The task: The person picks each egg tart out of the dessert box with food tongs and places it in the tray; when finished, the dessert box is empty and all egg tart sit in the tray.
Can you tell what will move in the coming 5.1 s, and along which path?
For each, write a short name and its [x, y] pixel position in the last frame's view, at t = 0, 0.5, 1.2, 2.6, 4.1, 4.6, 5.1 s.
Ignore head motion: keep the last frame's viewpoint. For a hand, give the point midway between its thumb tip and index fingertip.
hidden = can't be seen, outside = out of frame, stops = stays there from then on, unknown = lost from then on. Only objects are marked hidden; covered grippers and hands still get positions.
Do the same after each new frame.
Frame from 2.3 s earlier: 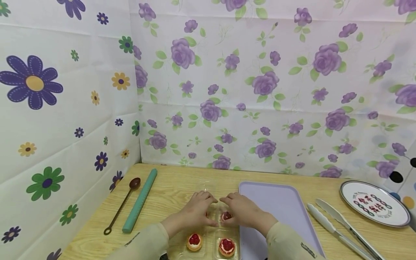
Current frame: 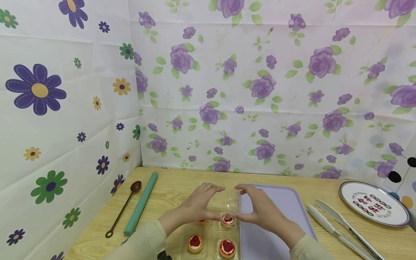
left hand: [222, 201] [223, 202] [218, 189] [221, 187] [220, 185] [219, 187] [219, 197]
right hand: [232, 199] [230, 199] [232, 190] [232, 187] [232, 184] [239, 186] [256, 194]

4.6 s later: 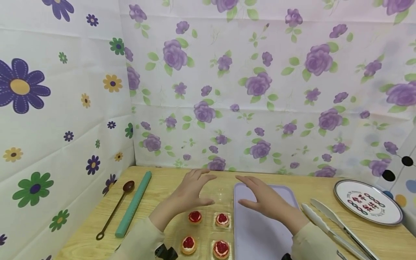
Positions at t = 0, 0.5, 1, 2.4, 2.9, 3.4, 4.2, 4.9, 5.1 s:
left hand: [213, 187] [213, 198] [213, 212] [212, 244] [212, 245] [211, 242] stops
right hand: [234, 186] [250, 195] [269, 206] [327, 224] [337, 231] [337, 232] [341, 233] stops

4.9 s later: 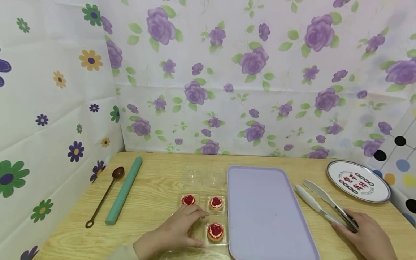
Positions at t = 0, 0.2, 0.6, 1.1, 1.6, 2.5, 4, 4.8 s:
white-tipped metal food tongs: [337, 215] [336, 215] [334, 206] [323, 189] [307, 191] [273, 215] [253, 215] [250, 214]
right hand: [333, 213] [333, 213] [335, 204] [322, 192] [306, 191] [268, 215] [249, 216] [244, 218]

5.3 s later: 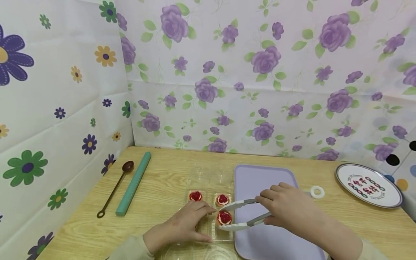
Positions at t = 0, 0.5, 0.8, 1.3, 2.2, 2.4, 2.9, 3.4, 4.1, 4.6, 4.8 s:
white-tipped metal food tongs: [262, 209] [282, 206] [294, 208] [311, 218] [319, 227] [322, 228] [321, 220] [306, 216] [272, 211] [247, 212] [239, 212]
egg tart with red topping: [224, 218] [239, 210] [250, 210] [267, 218] [271, 229] stops
left hand: [212, 223] [213, 223] [212, 223] [212, 223] [212, 224] [212, 223] [213, 222] [201, 216] [180, 214] [176, 218] [178, 217]
right hand: [256, 209] [276, 206] [288, 208] [306, 221] [313, 228] [317, 229] [317, 221] [298, 217] [267, 211] [243, 212] [235, 211]

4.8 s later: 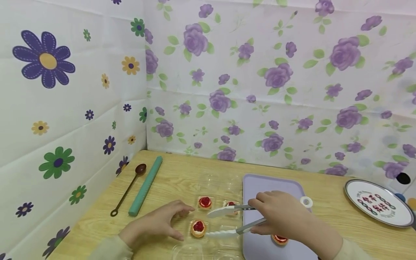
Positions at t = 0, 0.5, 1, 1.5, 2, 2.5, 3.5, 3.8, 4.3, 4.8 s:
white-tipped metal food tongs: [251, 217] [241, 216] [233, 217] [231, 217] [231, 217] [229, 218] [230, 218] [233, 218] [244, 216] [266, 215]
egg tart with red topping: [198, 229] [198, 229] [197, 228] [196, 227] [197, 227] [198, 224] [199, 228] [200, 226] [205, 218] [222, 209]
right hand: [247, 216] [239, 217] [232, 218] [230, 220] [229, 221] [227, 220] [230, 221] [231, 219] [238, 216] [260, 215]

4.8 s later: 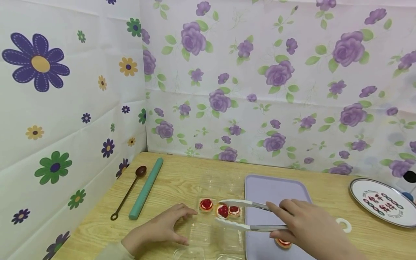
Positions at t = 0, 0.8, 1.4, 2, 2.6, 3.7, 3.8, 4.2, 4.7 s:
white-tipped metal food tongs: [268, 218] [302, 232] [308, 244] [307, 247] [312, 249] [289, 202] [286, 200] [275, 195] [267, 194]
egg tart with red topping: [222, 212] [255, 219] [262, 233] [261, 238] stops
right hand: [262, 218] [297, 233] [305, 244] [303, 247] [309, 249] [282, 201] [280, 199] [269, 194] [263, 196]

